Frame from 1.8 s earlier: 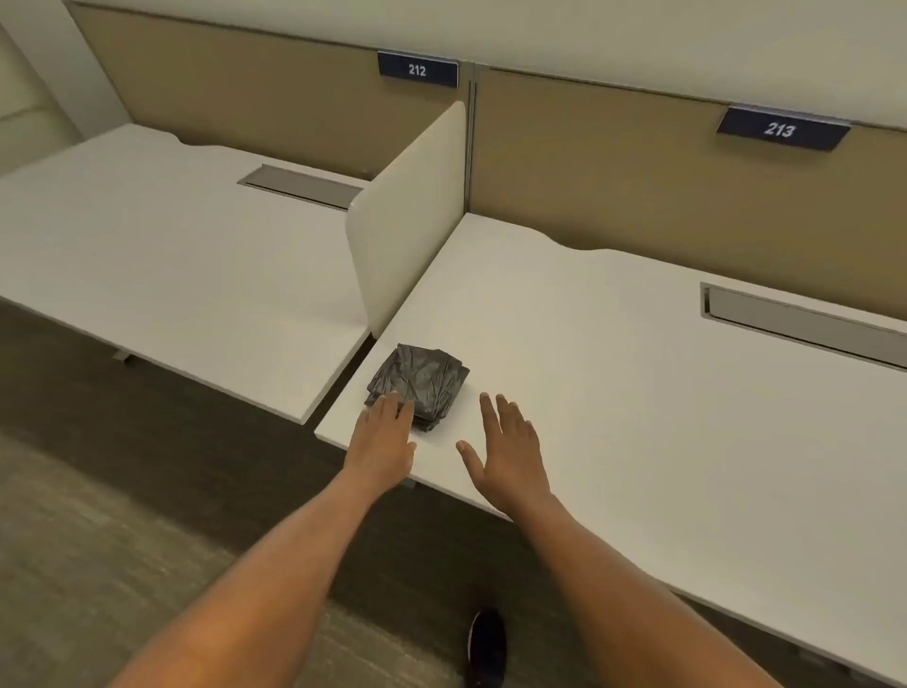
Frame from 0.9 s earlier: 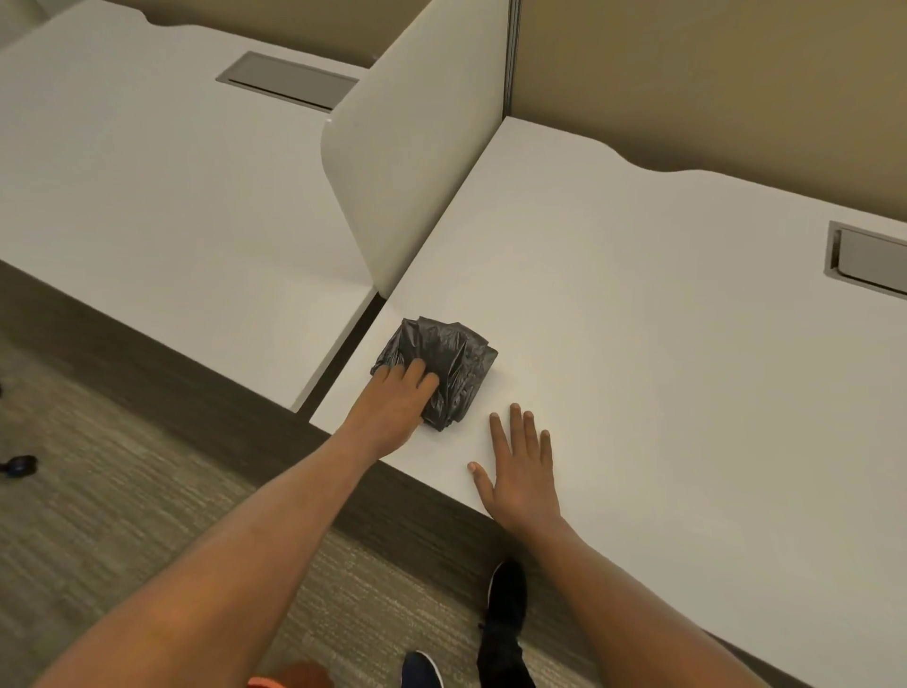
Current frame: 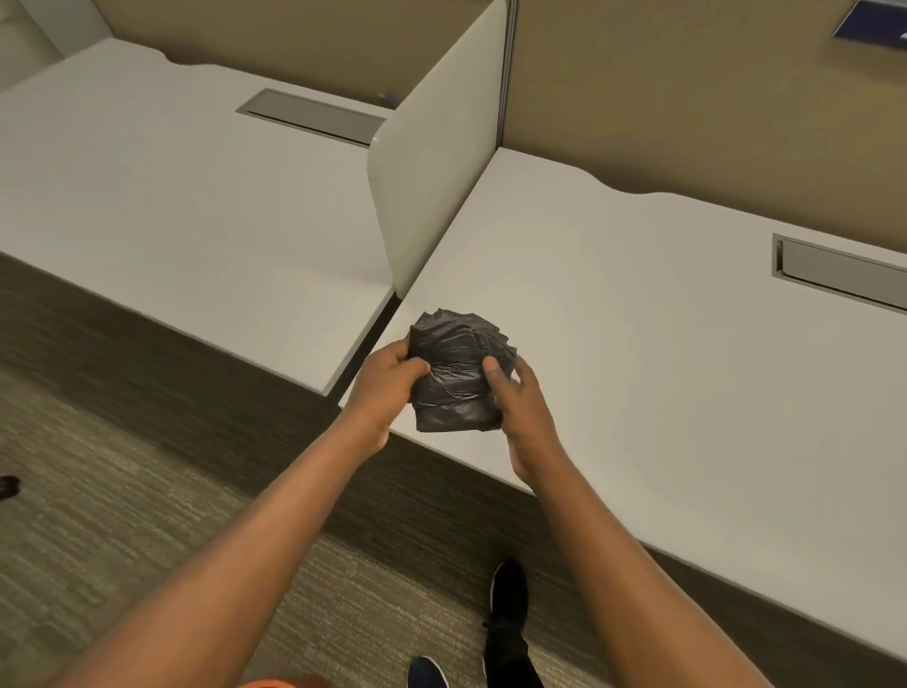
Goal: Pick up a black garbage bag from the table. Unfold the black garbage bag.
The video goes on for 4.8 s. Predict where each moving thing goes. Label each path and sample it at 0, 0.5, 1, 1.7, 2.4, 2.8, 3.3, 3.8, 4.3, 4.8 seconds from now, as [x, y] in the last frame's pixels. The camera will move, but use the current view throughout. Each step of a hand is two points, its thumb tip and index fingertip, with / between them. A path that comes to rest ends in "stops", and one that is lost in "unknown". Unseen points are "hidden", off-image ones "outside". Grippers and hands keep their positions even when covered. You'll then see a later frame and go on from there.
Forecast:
black garbage bag: [456, 380] [445, 467] [411, 603] outside outside outside outside outside outside outside
left hand: [425, 360]/[440, 347] [438, 492]/[415, 449] [310, 603]/[327, 602] outside outside outside outside outside outside outside
right hand: [483, 359]/[496, 355] [452, 461]/[429, 469] [494, 620]/[483, 586] outside outside outside outside outside outside outside

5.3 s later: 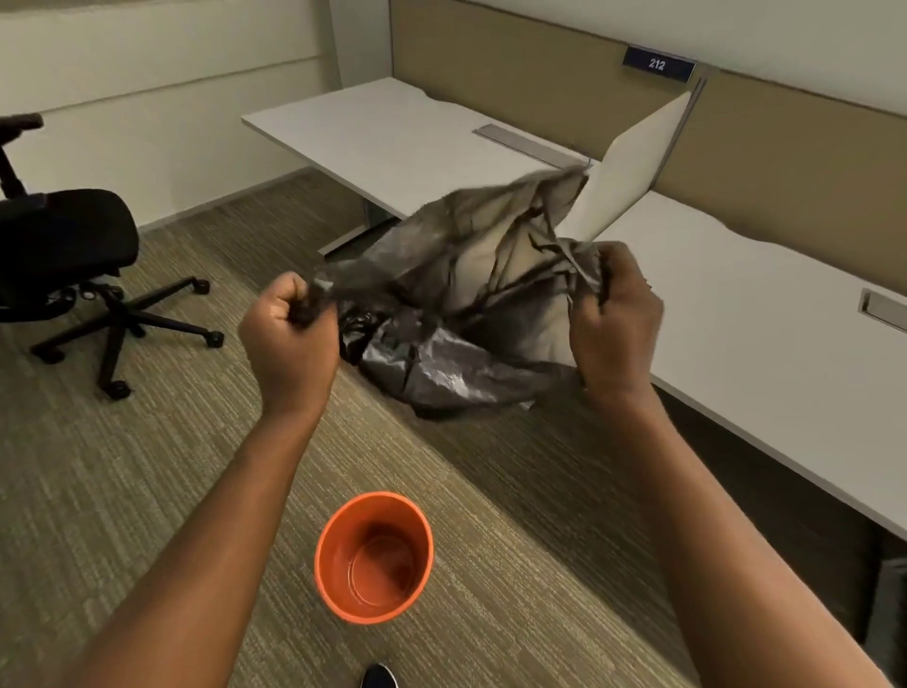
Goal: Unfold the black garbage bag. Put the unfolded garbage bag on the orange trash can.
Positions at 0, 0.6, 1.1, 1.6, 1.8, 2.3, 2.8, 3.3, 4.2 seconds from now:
black garbage bag: [456, 301] [455, 348] [443, 422] [436, 454] [436, 468] [390, 509] [352, 520] [364, 545] [373, 550]
left hand: [318, 294]/[324, 313] [332, 297]/[347, 267] [351, 429]/[361, 426] [324, 449]/[340, 439] [327, 455]/[350, 452] [267, 450]/[302, 467] [247, 489]/[269, 520] [287, 522]/[302, 555] [341, 542]/[337, 550]
right hand: [584, 275]/[573, 265] [584, 272]/[565, 241] [530, 439]/[507, 434] [534, 424]/[525, 427] [538, 421]/[528, 436] [496, 445]/[487, 464] [445, 487]/[434, 509] [435, 513]/[429, 532] [405, 509]/[406, 495]

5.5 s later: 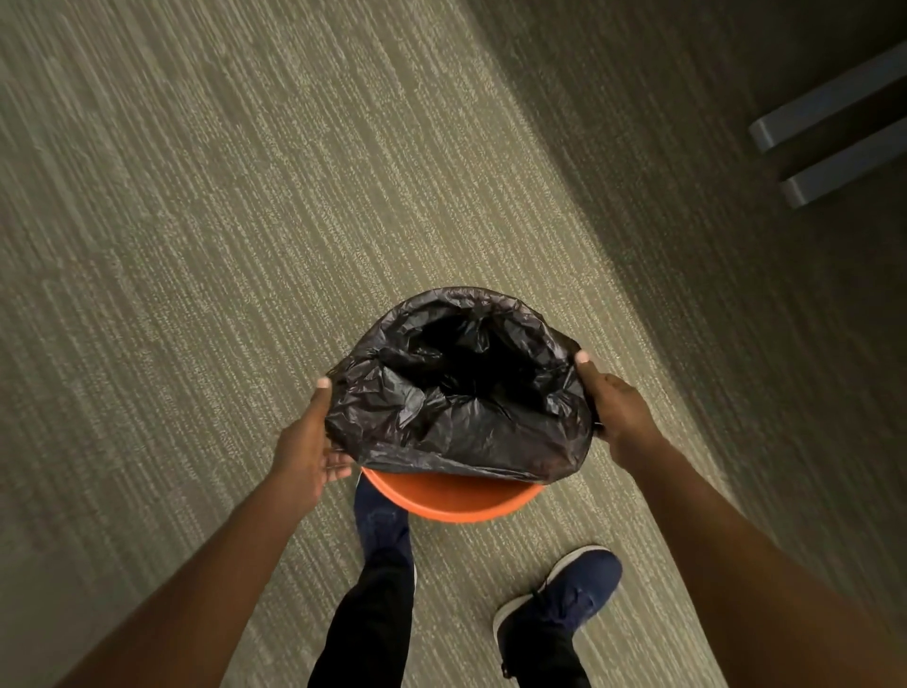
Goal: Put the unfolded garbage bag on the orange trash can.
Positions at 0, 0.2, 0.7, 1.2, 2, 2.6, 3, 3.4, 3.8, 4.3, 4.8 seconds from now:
black garbage bag: [462, 386] [457, 388] [461, 399] [462, 395] [460, 398] [448, 389] [445, 351] [443, 345] [450, 349] [456, 352] [462, 367]
orange trash can: [458, 418] [458, 418] [458, 418] [458, 418] [458, 418] [442, 403] [439, 366] [439, 361] [445, 365] [453, 366] [456, 385]
left hand: [332, 382]/[350, 423] [371, 446]/[366, 453] [370, 502]/[372, 496] [365, 493]/[370, 482] [344, 450]/[359, 447] [392, 495]/[398, 486] [380, 462]/[381, 462] [347, 412]/[359, 403] [341, 390]/[367, 387] [315, 396]/[326, 391] [398, 399]/[394, 394]
right hand: [572, 356]/[573, 389] [566, 409]/[577, 405] [565, 478]/[557, 472] [567, 463]/[561, 454] [608, 424]/[597, 431] [542, 412]/[535, 414] [523, 412]/[518, 412] [514, 426]/[512, 419] [509, 429]/[510, 429] [508, 438]/[504, 431] [521, 446]/[520, 440]

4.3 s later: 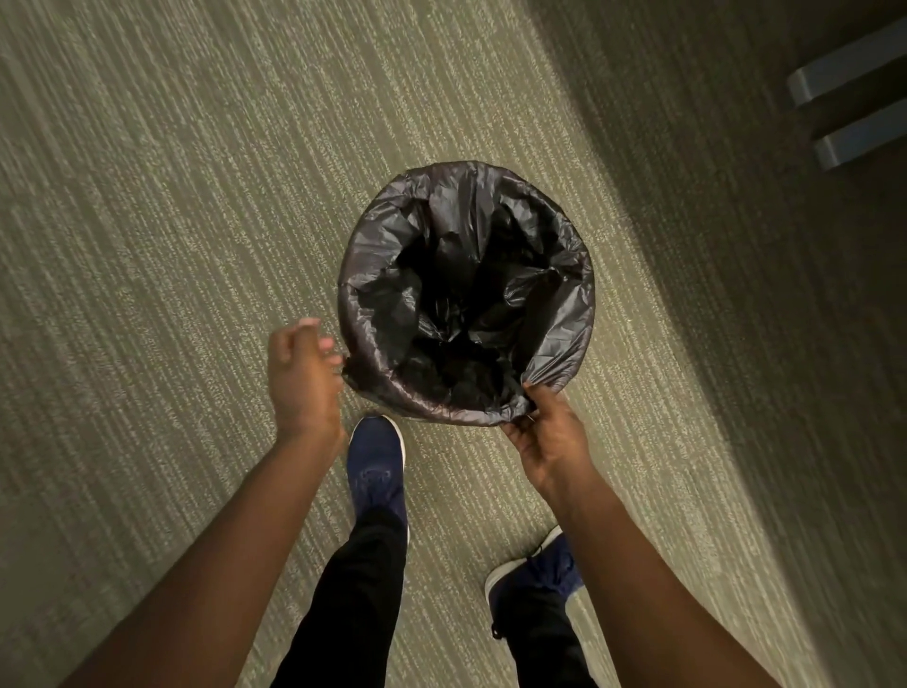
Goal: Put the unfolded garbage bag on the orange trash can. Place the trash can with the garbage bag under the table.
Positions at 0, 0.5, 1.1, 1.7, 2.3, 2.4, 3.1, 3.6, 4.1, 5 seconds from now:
black garbage bag: [466, 292] [474, 305] [526, 368] [571, 301] outside outside outside outside outside outside
orange trash can: [466, 295] [474, 307] [530, 369] [561, 305] outside outside outside outside outside outside
left hand: [311, 323]/[323, 321] [404, 330]/[398, 328] [420, 404]/[427, 376] [465, 375]/[458, 334] outside/[880, 367] outside outside outside outside outside
right hand: [518, 386]/[514, 380] [532, 396]/[530, 390] [490, 278]/[497, 274] [705, 330]/[733, 307] outside outside outside outside outside outside

